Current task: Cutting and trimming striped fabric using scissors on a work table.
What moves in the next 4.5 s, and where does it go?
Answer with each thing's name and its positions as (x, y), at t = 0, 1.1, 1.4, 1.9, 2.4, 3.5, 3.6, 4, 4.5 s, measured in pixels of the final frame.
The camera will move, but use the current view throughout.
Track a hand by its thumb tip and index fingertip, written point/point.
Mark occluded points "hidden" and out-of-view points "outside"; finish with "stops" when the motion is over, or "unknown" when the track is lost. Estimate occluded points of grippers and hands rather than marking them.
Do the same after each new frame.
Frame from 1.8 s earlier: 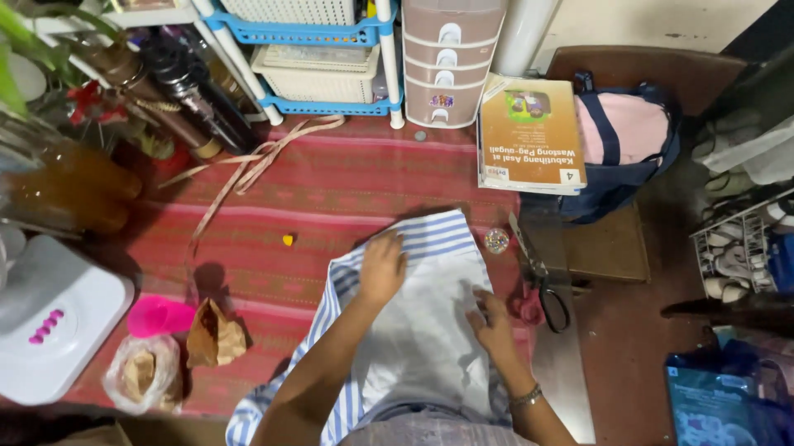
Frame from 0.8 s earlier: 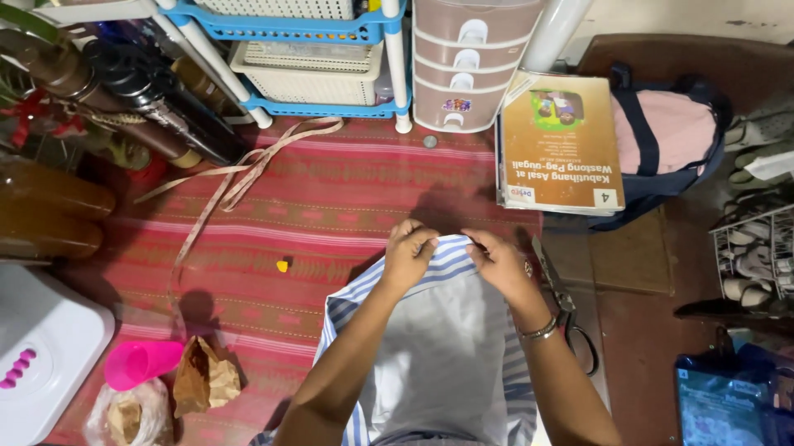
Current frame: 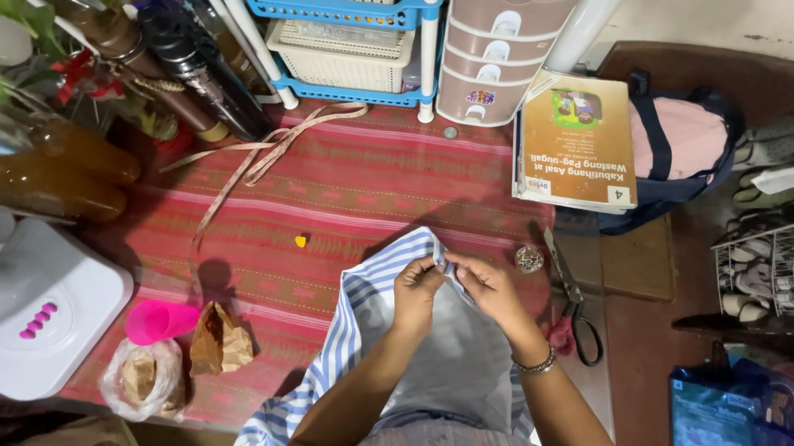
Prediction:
blue and white striped fabric: (416, 334) (391, 349) (389, 346) (386, 354) (384, 357) stops
left hand: (445, 263)/(445, 260) (426, 294)/(425, 285) (429, 291)/(423, 282) (413, 303)/(411, 289) (407, 309)/(402, 297) (420, 314)/(402, 303) (422, 316)/(403, 305) (421, 323)/(403, 309) (421, 327)/(404, 312)
right hand: (457, 270)/(447, 258) (437, 294)/(430, 284) (434, 301)/(437, 283) (429, 328)/(423, 298) (419, 330)/(418, 299) (426, 319)/(419, 301) (425, 322)/(419, 301) (426, 320)/(421, 301) (423, 329)/(419, 309)

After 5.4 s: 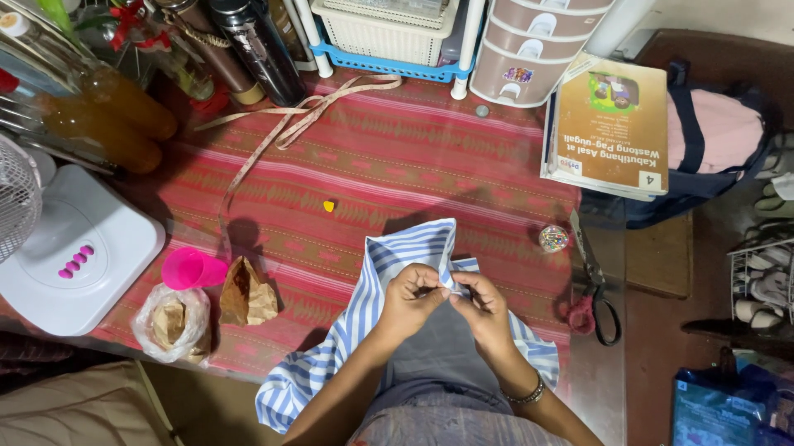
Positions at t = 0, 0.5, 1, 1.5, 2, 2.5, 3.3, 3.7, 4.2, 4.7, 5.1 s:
left hand: (449, 292)/(438, 279) (443, 284)/(428, 274) (461, 295)/(449, 294) (435, 293)/(432, 293) (448, 294)/(443, 274) (445, 298)/(442, 279) (442, 291)/(443, 277) (435, 289)/(437, 275) (414, 275)/(420, 266) (409, 274)/(417, 264) (418, 276)/(427, 264)
right hand: (449, 293)/(451, 273) (453, 291)/(448, 271) (453, 285)/(458, 272) (473, 277)/(469, 275) (476, 294)/(463, 294) (478, 304)/(464, 299) (470, 306)/(455, 299) (457, 304)/(447, 301) (442, 296)/(440, 284) (428, 301)/(432, 284) (452, 286)/(447, 285)

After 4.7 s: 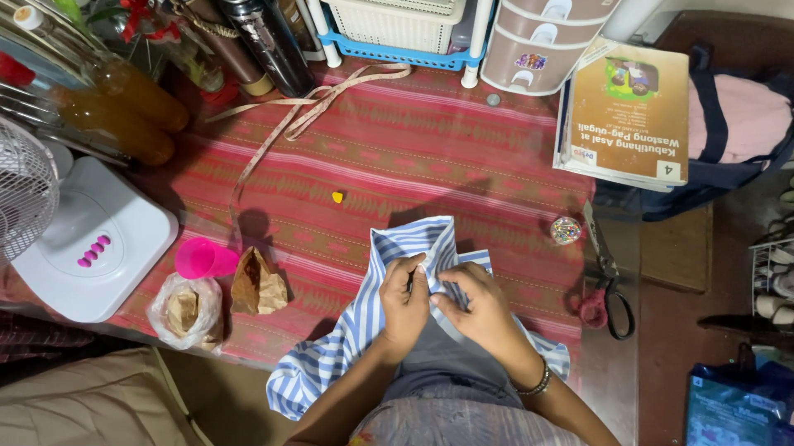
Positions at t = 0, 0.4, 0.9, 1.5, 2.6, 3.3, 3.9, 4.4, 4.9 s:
left hand: (415, 266)/(424, 255) (424, 267)/(433, 256) (423, 267)/(429, 259) (427, 270)/(426, 258) (432, 279)/(422, 261) stops
right hand: (435, 292)/(438, 276) (459, 278)/(454, 277) (460, 286)/(452, 290) (458, 290)/(456, 292) (453, 286)/(448, 283) (450, 274)/(449, 267) (452, 279)/(450, 274) stops

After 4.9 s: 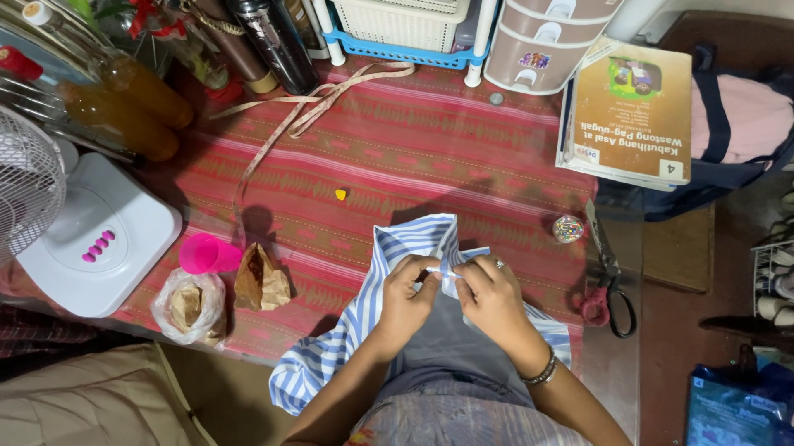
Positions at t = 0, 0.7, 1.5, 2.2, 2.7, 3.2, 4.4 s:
left hand: (435, 271)/(438, 262) (436, 271)/(436, 270) (433, 271)/(439, 283) (429, 266)/(443, 264) (429, 264)/(439, 270) (428, 264)/(431, 270) (434, 271)/(436, 261)
right hand: (460, 273)/(456, 272) (468, 279)/(459, 277) (460, 276)/(459, 286) (454, 281)/(450, 283) (448, 287)/(445, 276) (453, 284)/(451, 277) (463, 276)/(460, 277)

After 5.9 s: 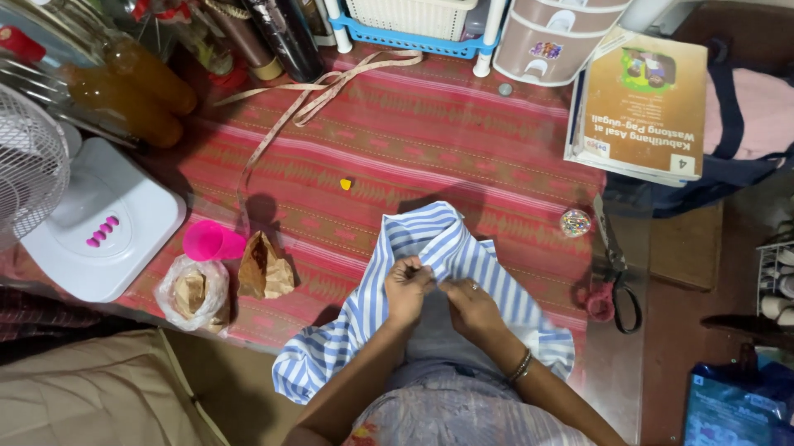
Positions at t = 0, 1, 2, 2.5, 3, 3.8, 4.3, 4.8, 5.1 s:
left hand: (428, 266)/(421, 266) (427, 259)/(426, 251) (425, 261)/(432, 255) (428, 262)/(430, 263) (429, 260)/(435, 259) (437, 269)/(441, 263) (438, 267)/(432, 253) stops
right hand: (448, 290)/(438, 285) (436, 266)/(440, 251) (442, 282)/(435, 274) (445, 285)/(436, 273) (449, 287)/(440, 276) (448, 288)/(442, 280) (444, 290)/(451, 275) (449, 280)/(447, 277) (453, 280)/(452, 280)

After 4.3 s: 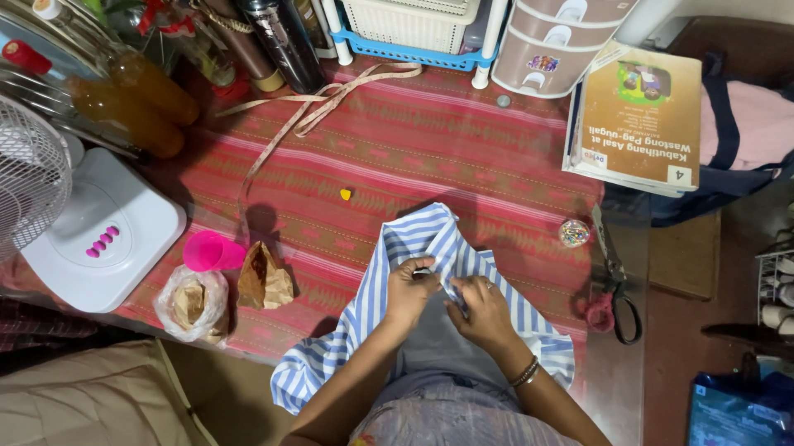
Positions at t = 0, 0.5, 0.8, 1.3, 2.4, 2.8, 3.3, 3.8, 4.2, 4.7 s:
left hand: (439, 276)/(433, 262) (438, 277)/(434, 264) (441, 279)/(433, 264) (434, 275)/(427, 254) (425, 269)/(421, 249) stops
right hand: (445, 299)/(452, 284) (449, 290)/(448, 286) (454, 290)/(453, 290) (504, 278)/(492, 266) (562, 241)/(579, 233) (559, 239)/(578, 228) (579, 240)/(581, 231) (573, 241)/(578, 235) (569, 239)/(577, 240) (582, 233)/(588, 234)

